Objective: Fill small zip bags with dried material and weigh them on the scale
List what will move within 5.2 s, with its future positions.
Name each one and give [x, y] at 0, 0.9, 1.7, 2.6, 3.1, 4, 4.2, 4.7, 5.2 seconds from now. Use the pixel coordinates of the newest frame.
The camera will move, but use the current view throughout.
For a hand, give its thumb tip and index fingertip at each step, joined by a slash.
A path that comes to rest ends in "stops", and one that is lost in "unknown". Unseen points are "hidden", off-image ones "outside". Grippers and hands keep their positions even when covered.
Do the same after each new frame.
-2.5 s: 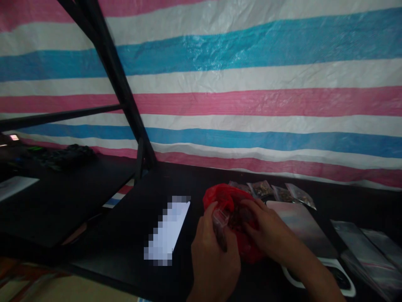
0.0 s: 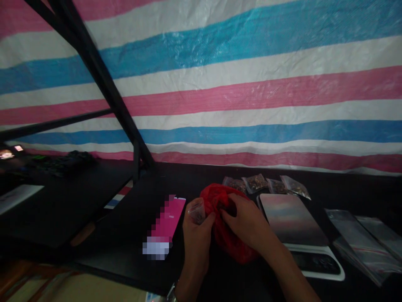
small clear zip bag of dried material: [197, 212] [199, 213] [206, 216] [206, 215] [203, 215] [227, 214] [229, 211] [230, 214] [212, 205]
small clear plastic scoop cup: [230, 207] [238, 206] [238, 205] [232, 211] [240, 207] [236, 205] [237, 200] [237, 198] [238, 203]
left hand: [216, 210]/[204, 199] [215, 210]/[205, 200] [217, 213]/[209, 203] [217, 214]/[209, 202] [214, 211]/[206, 202] [225, 215]/[224, 196] [232, 214]/[226, 193] [239, 217]/[226, 194] [219, 204]/[201, 191]
right hand: [224, 209]/[223, 206] [229, 206]/[226, 202] [235, 210]/[231, 200] [228, 216]/[224, 211] [234, 210]/[231, 205] [234, 214]/[229, 208] [240, 210]/[231, 199] [245, 210]/[235, 192] [239, 207]/[234, 197]

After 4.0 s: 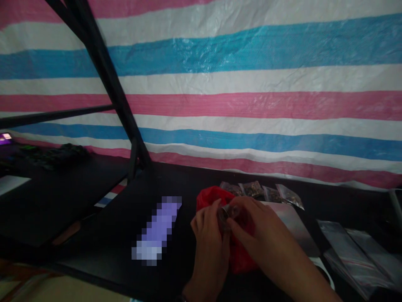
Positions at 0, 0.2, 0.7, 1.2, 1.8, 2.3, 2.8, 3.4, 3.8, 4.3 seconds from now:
small clear zip bag of dried material: [223, 220] [225, 217] [227, 221] [208, 210] [222, 212] [225, 212] [234, 222] [233, 222] [229, 221] [244, 226]
left hand: [221, 221]/[220, 202] [228, 220]/[223, 198] [235, 224]/[223, 200] [216, 210]/[199, 195] [223, 215]/[216, 197] [228, 218]/[220, 198] [222, 212]/[224, 210] [224, 209]/[227, 211] [223, 209]/[225, 209] [230, 216]/[234, 212]
right hand: [230, 220]/[226, 214] [236, 216]/[228, 205] [243, 217]/[233, 198] [235, 214]/[230, 203] [242, 214]/[231, 205] [234, 208]/[229, 206] [239, 207]/[235, 197] [240, 202]/[239, 194] [233, 206]/[231, 194] [247, 206]/[250, 192]

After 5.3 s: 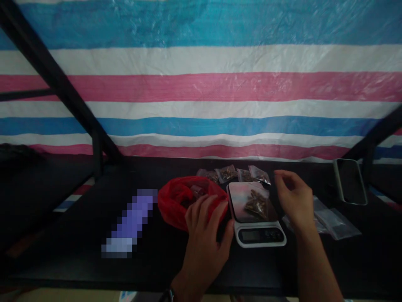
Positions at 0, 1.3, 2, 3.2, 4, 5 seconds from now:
small clear zip bag of dried material: [256, 204] [256, 202] [199, 198] [190, 197] [191, 195] [196, 192]
left hand: [226, 219]/[228, 203] [217, 230]/[230, 233] [210, 199]/[210, 197] [203, 200]/[204, 201] [185, 198]/[190, 206] [165, 199]/[166, 192]
right hand: [276, 175]/[274, 173] [264, 186]/[260, 185] [210, 202]/[201, 192] [203, 201]/[198, 183] [202, 188]/[204, 177] [201, 190]/[206, 174]

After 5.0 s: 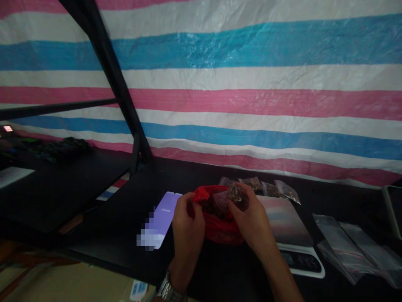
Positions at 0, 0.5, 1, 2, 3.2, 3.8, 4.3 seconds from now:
small clear zip bag of dried material: [229, 199] [231, 199] [235, 198] [233, 201] [238, 211] [234, 209] [240, 213]
left hand: [195, 201]/[195, 195] [196, 204]/[197, 198] [219, 220]/[229, 220] [218, 204]/[224, 200] [230, 203]/[231, 206] [231, 205]/[234, 207] [232, 207]/[239, 210]
right hand: [230, 198]/[234, 183] [229, 198]/[234, 185] [235, 197]/[240, 185] [247, 195]/[245, 185] [244, 200]/[242, 204] [236, 201]/[235, 206] [239, 204]/[239, 209]

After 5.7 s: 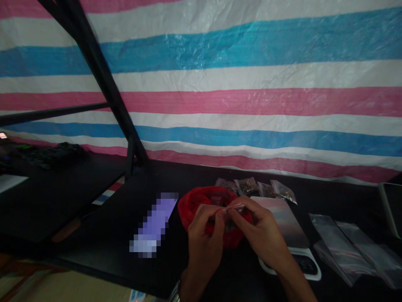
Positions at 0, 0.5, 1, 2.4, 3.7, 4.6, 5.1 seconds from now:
small clear zip bag of dried material: [229, 216] [285, 205] [285, 222] [283, 223] [221, 212] [211, 210] [207, 214]
left hand: [220, 210]/[227, 215] [210, 211]/[221, 213] [211, 216]/[221, 218] [216, 219]/[224, 220] [231, 212]/[228, 222] [212, 218]/[210, 235] [210, 217]/[208, 200]
right hand: [228, 209]/[226, 212] [291, 187]/[292, 185] [287, 204]/[286, 203] [289, 204]/[281, 197] [230, 215]/[222, 203] [229, 198]/[228, 197] [215, 205]/[218, 201]

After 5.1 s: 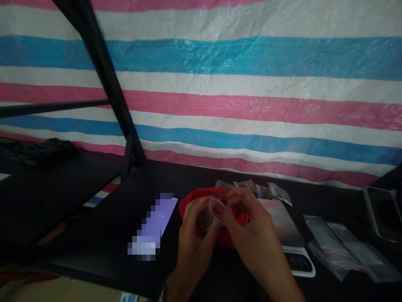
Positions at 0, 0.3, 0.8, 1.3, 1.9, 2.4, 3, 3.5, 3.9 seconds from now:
small clear zip bag of dried material: [212, 214] [213, 215] [202, 214] [199, 219] [197, 223] [218, 237] [227, 247] [216, 230] [216, 221]
left hand: [213, 217]/[212, 200] [215, 220]/[213, 202] [208, 209]/[207, 207] [205, 211]/[207, 214] [202, 216]/[200, 214] [222, 230]/[222, 234] [231, 239]/[229, 238] [219, 230]/[210, 220] [220, 222]/[210, 206]
right hand: [221, 205]/[224, 202] [224, 211]/[223, 204] [219, 209]/[214, 204] [229, 218]/[221, 213] [228, 203]/[229, 204] [230, 200]/[229, 202] [220, 213]/[218, 208] [224, 203]/[224, 209] [228, 200]/[230, 204]

